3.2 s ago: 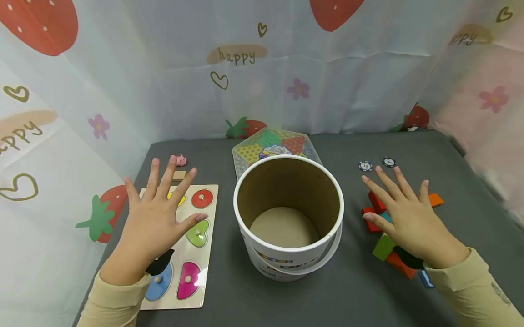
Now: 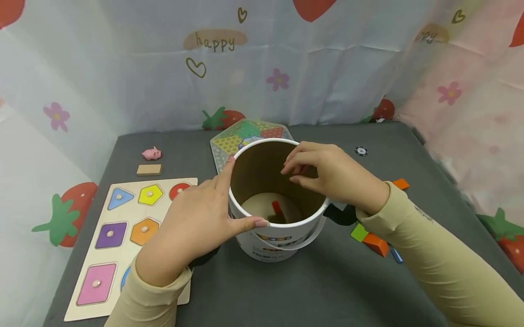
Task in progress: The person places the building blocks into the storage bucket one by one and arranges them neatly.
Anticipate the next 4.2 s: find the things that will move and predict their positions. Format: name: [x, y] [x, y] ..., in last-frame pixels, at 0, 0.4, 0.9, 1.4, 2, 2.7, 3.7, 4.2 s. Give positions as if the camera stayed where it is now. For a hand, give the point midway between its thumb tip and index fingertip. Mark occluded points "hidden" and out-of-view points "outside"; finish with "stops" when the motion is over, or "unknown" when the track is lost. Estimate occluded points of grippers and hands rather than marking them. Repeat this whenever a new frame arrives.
red rectangular block: [353, 184] [353, 184] [353, 186] [353, 154] [297, 166] [284, 213] hidden hidden
orange rectangular block: [400, 185] [400, 185] [400, 185] [400, 185] [400, 185] [400, 185] [397, 185] [378, 167]
right hand: [288, 174] [337, 164] [340, 181] [342, 148] [297, 165] [299, 163] [375, 186] [359, 169]

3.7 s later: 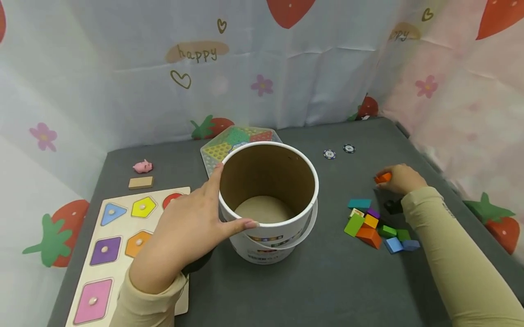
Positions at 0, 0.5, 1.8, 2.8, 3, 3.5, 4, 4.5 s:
orange rectangular block: [383, 178] [362, 162] [271, 180] [268, 213] stops
lime green triangular block: [354, 225] [354, 225] [354, 225] [354, 225] [354, 225] [348, 231] [345, 232] [341, 218]
right hand: [364, 181] [345, 165] [266, 182] [337, 207] [338, 219] [335, 221] [331, 230] [326, 219]

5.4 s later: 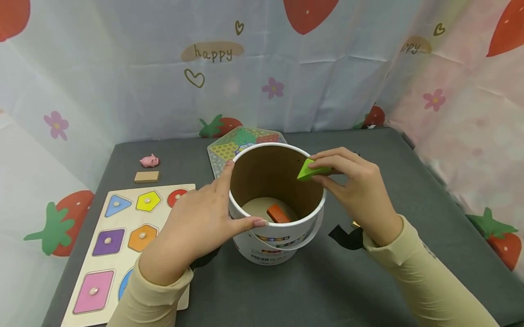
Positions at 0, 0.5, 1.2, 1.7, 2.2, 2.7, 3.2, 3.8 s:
lime green triangular block: [311, 170] [264, 214] stops
teal triangular block: [362, 210] [362, 210] [362, 210] [366, 210] [367, 197] [355, 170] [316, 164] [281, 172]
right hand: [305, 175] [293, 173] [342, 191] [349, 210] [350, 200] [337, 172] [304, 168] [278, 175]

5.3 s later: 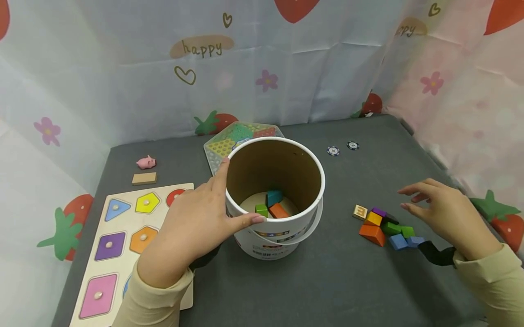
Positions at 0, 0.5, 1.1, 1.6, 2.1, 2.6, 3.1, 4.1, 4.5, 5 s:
light blue cube: [416, 242] [415, 241] hidden hidden [377, 195] [352, 176] [334, 161] [282, 173] [272, 209] hidden
printed natural wood cube: [360, 212] [360, 212] [358, 211] [346, 207] stops
orange triangular block: [373, 234] [373, 234] [368, 234] [358, 236] [351, 237] stops
black block: [391, 219] [391, 219] [391, 219] [381, 205] hidden hidden hidden hidden hidden hidden
yellow-orange cube: [374, 219] [374, 219] [370, 217] [358, 215] stops
light blue cube: [399, 242] [399, 242] [389, 235] [372, 226] stops
purple cube: [379, 213] [379, 213] [377, 211] [372, 208] [370, 208] [369, 208] [367, 208] hidden hidden hidden
green cube: [392, 228] [392, 228] [383, 222] [371, 214] stops
green cube: [408, 232] [408, 232] [403, 233] [384, 223] [378, 223] stops
right hand: [387, 200] [390, 234] [380, 232] [368, 220] [362, 183] [346, 170] [326, 164] [282, 175] [284, 174] [327, 174]

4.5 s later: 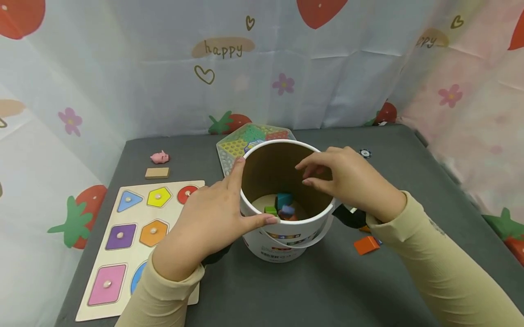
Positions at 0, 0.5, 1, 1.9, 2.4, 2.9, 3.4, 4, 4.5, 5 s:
printed natural wood cube: [357, 215] [357, 215] [355, 214] [352, 211] [354, 175] [320, 167] [293, 172] [286, 218] stops
right hand: [299, 177] [343, 180] [342, 206] [338, 208] [340, 178] [313, 174] [293, 183] [334, 181] [355, 219] [354, 244]

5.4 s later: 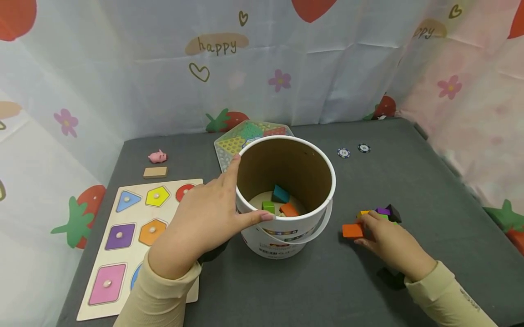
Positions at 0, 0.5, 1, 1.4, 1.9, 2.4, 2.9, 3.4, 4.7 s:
orange triangular block: [353, 232] [358, 170] [323, 166] [287, 176] hidden hidden hidden hidden hidden
black block: [394, 213] [394, 213] [394, 213] [394, 213] [394, 213] [394, 213] [396, 213] [398, 209] [279, 202]
right hand: [346, 229] [349, 177] [312, 172] [294, 171] [341, 176] [381, 200] [376, 214] [383, 203] [301, 173]

